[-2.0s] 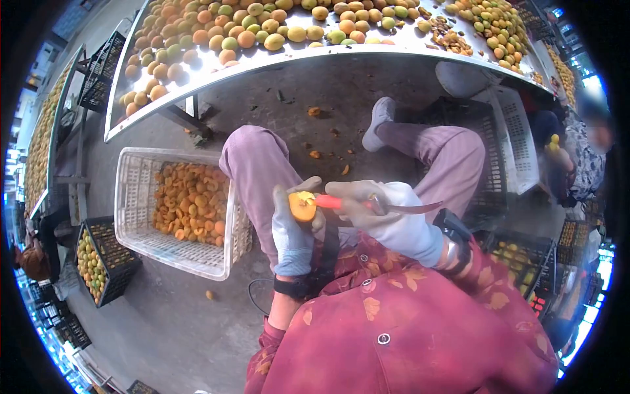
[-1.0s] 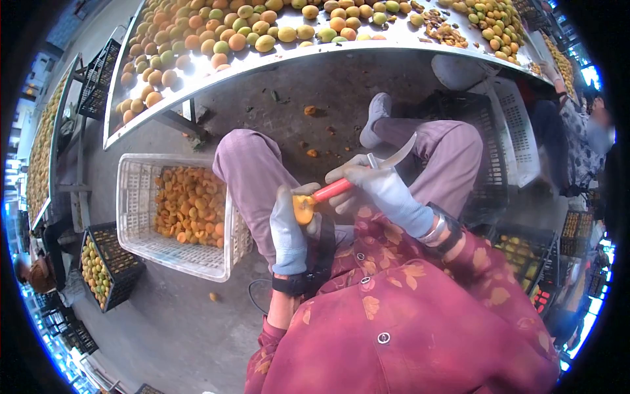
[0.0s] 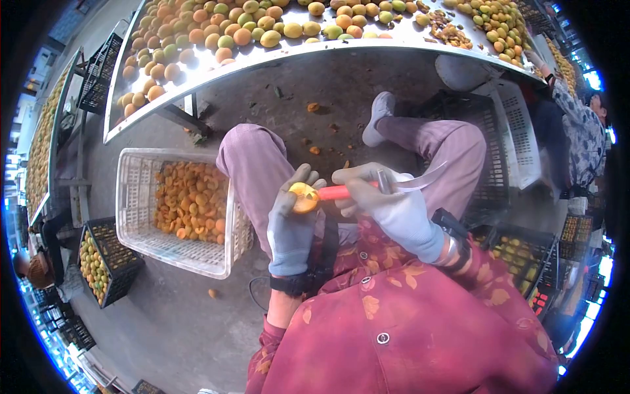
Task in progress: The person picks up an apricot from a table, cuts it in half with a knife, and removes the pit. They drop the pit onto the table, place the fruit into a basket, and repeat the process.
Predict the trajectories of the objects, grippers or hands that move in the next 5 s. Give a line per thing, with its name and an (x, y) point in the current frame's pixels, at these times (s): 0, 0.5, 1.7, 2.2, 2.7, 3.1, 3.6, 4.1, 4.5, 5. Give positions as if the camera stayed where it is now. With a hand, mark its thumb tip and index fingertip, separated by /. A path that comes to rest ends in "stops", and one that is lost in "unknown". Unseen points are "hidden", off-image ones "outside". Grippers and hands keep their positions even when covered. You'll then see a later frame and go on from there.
red-handled knife: (377, 187) (376, 190) (383, 168) (340, 186) (332, 200) (319, 204) (317, 202) (316, 201) (313, 199) (317, 201)
yellow-orange apricot: (303, 198) (304, 202) (310, 196) (300, 193) (291, 190) (294, 193) (297, 193) (297, 192) (299, 191) (306, 196)
left hand: (287, 193)/(303, 170) (285, 190)/(306, 173) (301, 196)/(312, 171) (296, 195)/(298, 167) (300, 197)/(287, 166) (301, 197)/(290, 166) (303, 200)/(300, 169) (295, 197)/(300, 167) (296, 192)/(303, 174) (313, 197)/(302, 179)
right hand: (354, 186)/(340, 179) (350, 190)/(339, 180) (356, 168)/(348, 164) (331, 200)/(343, 198) (329, 219)/(331, 204) (326, 214)/(321, 200) (325, 212)/(321, 198) (322, 210)/(319, 181) (323, 203)/(299, 163) (316, 212)/(301, 170)

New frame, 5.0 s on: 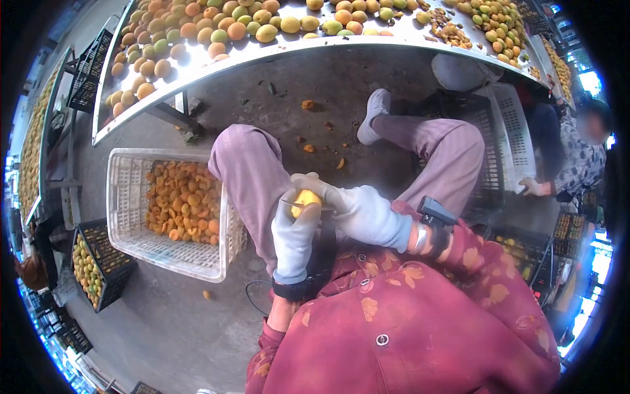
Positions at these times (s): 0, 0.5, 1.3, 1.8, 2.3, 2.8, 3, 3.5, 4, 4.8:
red-handled knife: (319, 208) (318, 209) (322, 208) (325, 206) (323, 212) (321, 210) (318, 208) (321, 207) (319, 208) (330, 199)
yellow-orange apricot: (306, 202) (308, 201) (311, 203) (311, 205) (315, 209) (312, 209) (311, 206) (315, 206) stops
left hand: (314, 203)/(301, 183) (318, 200)/(307, 184) (321, 202)/(309, 188) (320, 206)/(306, 195) (330, 214)/(307, 193) (327, 213)/(303, 188) (327, 211)/(303, 184) (322, 213)/(307, 188) (319, 215)/(309, 189) (328, 217)/(315, 197)
right hand: (317, 218)/(302, 176) (325, 207)/(309, 162) (328, 209)/(306, 172) (316, 220)/(298, 180) (332, 225)/(302, 173) (326, 215)/(303, 169) (324, 209)/(305, 162) (320, 218)/(304, 174) (323, 213)/(310, 166) (331, 219)/(309, 192)

